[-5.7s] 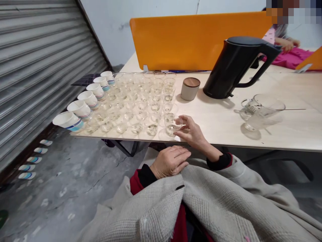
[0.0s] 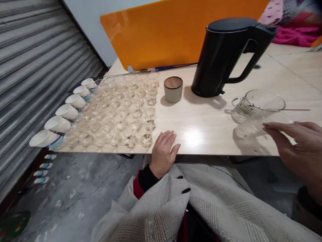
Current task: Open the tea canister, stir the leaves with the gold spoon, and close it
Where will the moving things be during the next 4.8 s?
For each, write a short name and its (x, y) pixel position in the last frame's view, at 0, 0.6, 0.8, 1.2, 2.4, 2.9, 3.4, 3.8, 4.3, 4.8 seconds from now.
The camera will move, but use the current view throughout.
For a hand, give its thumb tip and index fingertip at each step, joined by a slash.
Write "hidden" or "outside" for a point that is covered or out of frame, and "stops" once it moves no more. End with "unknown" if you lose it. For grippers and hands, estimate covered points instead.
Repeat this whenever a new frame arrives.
clear plastic cup: hidden (268, 117) (301, 114) (190, 115) (176, 115) stops
gray ceramic tea canister: (173, 91) (173, 91) (173, 91) (173, 91) (173, 92) (180, 81) (196, 127) (186, 124) (182, 133) (184, 134)
round wooden lid: (173, 83) (173, 83) (173, 83) (173, 83) (173, 83) (182, 71) (201, 122) (190, 119) (186, 127) (186, 128)
left hand: (179, 144)/(179, 135) (179, 144)/(179, 137) (179, 144)/(180, 137) (179, 145)/(180, 136) (180, 144)/(180, 135) (181, 144)/(180, 134) (187, 147)/(177, 129) (188, 146)/(178, 127) (188, 142)/(177, 125) (192, 142)/(177, 123)

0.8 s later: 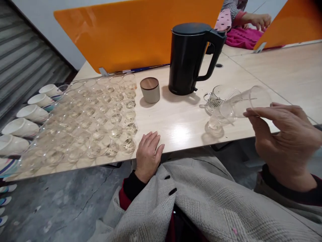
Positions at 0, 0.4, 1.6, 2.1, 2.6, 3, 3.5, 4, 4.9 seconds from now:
clear plastic cup: (247, 103) (167, 114) (154, 116) stops
gray ceramic tea canister: (150, 92) (150, 92) (151, 93) (156, 82) (174, 125) (167, 124) (164, 132) (166, 133) (170, 132)
round wooden lid: (149, 83) (149, 83) (148, 84) (156, 73) (177, 120) (168, 119) (165, 126) (165, 128) (189, 126)
left hand: (162, 144)/(162, 137) (162, 144)/(162, 136) (163, 144)/(162, 135) (164, 144)/(162, 134) (169, 146)/(157, 129) (170, 144)/(158, 127) (169, 141)/(157, 125) (174, 139)/(157, 123) (176, 142)/(157, 127)
right hand: (244, 115)/(244, 112) (171, 111)/(168, 113) (143, 86)/(147, 71) (148, 80)/(154, 64) (168, 132)/(170, 104) (160, 133)/(160, 108) (160, 141)/(158, 116) (157, 139)/(158, 115) (183, 131)/(185, 116)

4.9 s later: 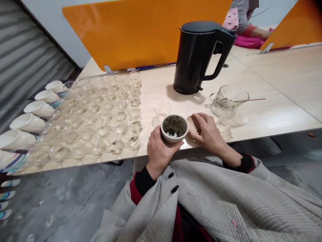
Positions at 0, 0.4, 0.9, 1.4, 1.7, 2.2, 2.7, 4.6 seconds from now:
clear plastic cup: (161, 114) (161, 114) (161, 114) (160, 113) (166, 107) stops
gray ceramic tea canister: (174, 131) (172, 129) (172, 129) (173, 128) (175, 125) (175, 124) (175, 123) (178, 129)
left hand: (181, 141)/(163, 125) (180, 139)/(160, 124) (179, 139)/(160, 124) (181, 138)/(162, 123) (181, 135)/(164, 121) (182, 134)/(164, 120) (180, 135)/(164, 120) (183, 139)/(164, 120)
right hand: (188, 130)/(191, 115) (187, 131)/(191, 116) (193, 114)/(187, 105) (175, 110)/(169, 112) (182, 104)/(174, 104) (182, 106)/(171, 99) (189, 102)/(177, 94) unknown

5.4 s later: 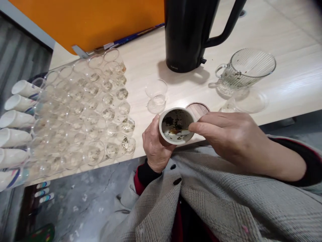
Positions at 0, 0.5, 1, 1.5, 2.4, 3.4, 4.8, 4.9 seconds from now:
gray ceramic tea canister: (176, 128) (176, 128) (180, 130) (178, 129) (178, 129) (178, 129) (170, 123) (170, 122)
long gold spoon: (184, 130) (184, 131) (204, 134) (187, 128) (181, 128) (191, 130) (194, 117) (195, 114)
right hand: (202, 128)/(191, 134) (200, 132)/(192, 138) (218, 130)/(204, 138) (201, 126)/(192, 130) (198, 123)/(184, 132) (211, 134)/(196, 140) (215, 113)/(212, 114) (217, 109)/(215, 110)

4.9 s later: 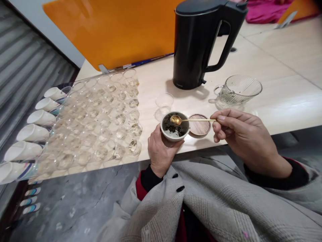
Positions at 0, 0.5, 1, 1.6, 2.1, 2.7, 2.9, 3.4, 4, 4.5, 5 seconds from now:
gray ceramic tea canister: (175, 128) (176, 127) (177, 127) (174, 127) (174, 128) (179, 134) (181, 136) (176, 133) (171, 135) (171, 132) (181, 78)
round wooden lid: (199, 125) (199, 125) (199, 125) (199, 125) (199, 125) (200, 125) (198, 124) (204, 121) (172, 129) (172, 128) (189, 61)
long gold spoon: (197, 120) (188, 89) (169, 100) (260, 78) (260, 97) stops
left hand: (183, 139)/(162, 123) (182, 139)/(162, 123) (184, 138)/(163, 123) (182, 138)/(162, 123) (181, 138)/(161, 124) (184, 144)/(165, 126) (184, 146)/(165, 126) (183, 143)/(162, 125) (182, 141)/(163, 124) (184, 141)/(164, 125) (188, 146)/(168, 125)
right hand: (215, 117)/(213, 118) (210, 93)/(204, 93) (185, 99)/(178, 99) (275, 81)/(268, 78) (274, 92)/(288, 75) (194, 135)/(196, 116) (193, 133)/(194, 116) (197, 133)/(202, 105) (170, 140)/(164, 120) (168, 142)/(165, 121) (176, 80)/(180, 47)

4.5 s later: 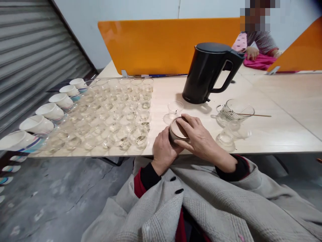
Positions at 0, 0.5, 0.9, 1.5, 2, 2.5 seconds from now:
gray ceramic tea canister: (178, 133) (196, 90) (176, 87) (171, 95) stops
round wooden lid: (180, 128) (204, 79) (176, 78) (171, 88) stops
right hand: (175, 140)/(175, 122) (193, 90)/(200, 69) (170, 86)/(174, 74) (168, 95)/(169, 82) (169, 113)/(169, 99) (169, 117)/(167, 104)

